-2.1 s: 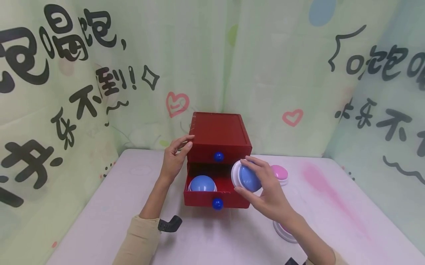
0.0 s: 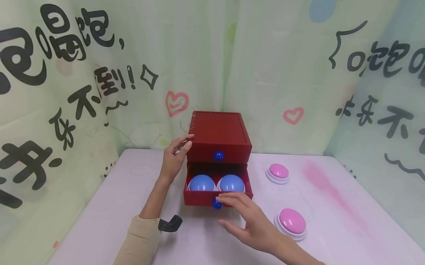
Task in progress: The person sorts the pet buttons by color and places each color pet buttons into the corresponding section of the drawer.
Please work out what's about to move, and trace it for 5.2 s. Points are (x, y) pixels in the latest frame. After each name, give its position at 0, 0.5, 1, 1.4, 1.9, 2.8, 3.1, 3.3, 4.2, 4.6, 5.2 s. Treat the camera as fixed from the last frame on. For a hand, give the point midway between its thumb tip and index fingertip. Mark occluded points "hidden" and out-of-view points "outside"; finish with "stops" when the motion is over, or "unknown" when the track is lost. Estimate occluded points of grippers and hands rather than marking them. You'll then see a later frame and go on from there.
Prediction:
red middle drawer with blue knob: (218, 192) (218, 192) (218, 192) (217, 191) (218, 183) (217, 172) stops
right hand: (223, 210) (222, 210) (218, 208) (219, 205) (220, 195) (219, 177) (219, 177) (219, 177) (224, 186) (222, 191) (219, 191)

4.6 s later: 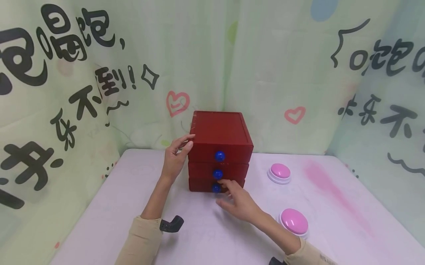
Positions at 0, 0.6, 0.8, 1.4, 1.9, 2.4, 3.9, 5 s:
red bottom drawer with blue knob: (216, 185) (217, 185) (217, 185) (217, 186) (217, 192) (217, 198) (218, 204) (218, 204)
right hand: (223, 191) (220, 191) (220, 189) (221, 191) (221, 202) (221, 213) (230, 224) (263, 213)

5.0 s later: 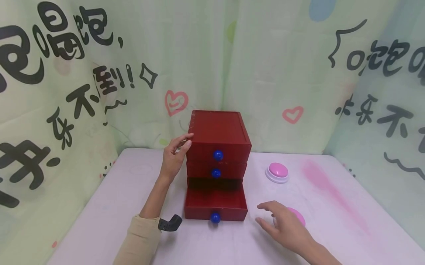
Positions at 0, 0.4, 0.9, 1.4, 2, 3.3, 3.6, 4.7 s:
pink pet button: (292, 219) (292, 219) (292, 219) (288, 221) (287, 221) (281, 212) (278, 210) (254, 205)
right hand: (261, 212) (272, 209) (277, 210) (278, 212) (278, 214) (273, 206) (270, 205) (248, 202)

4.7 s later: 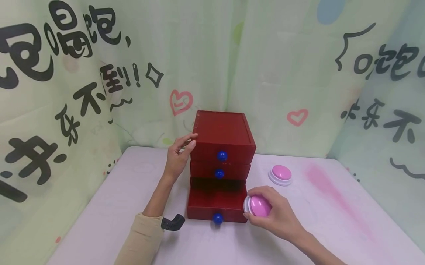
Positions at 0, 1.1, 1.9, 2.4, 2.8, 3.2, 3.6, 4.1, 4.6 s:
pink pet button: (258, 207) (226, 198) (211, 195) (205, 192) (202, 194) (202, 195) (203, 199) stops
right hand: (251, 204) (222, 197) (208, 194) (202, 191) (199, 193) (200, 192) (201, 191) (208, 191) (220, 187)

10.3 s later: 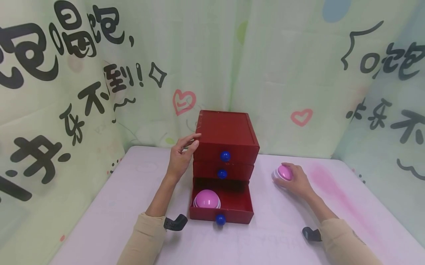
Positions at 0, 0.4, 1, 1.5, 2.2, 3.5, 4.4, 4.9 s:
pink pet button: (284, 174) (285, 174) (285, 175) (284, 175) (279, 176) (253, 185) (238, 191) (238, 193)
right hand: (283, 170) (284, 170) (284, 171) (282, 171) (276, 173) (250, 185) (237, 192) (237, 192)

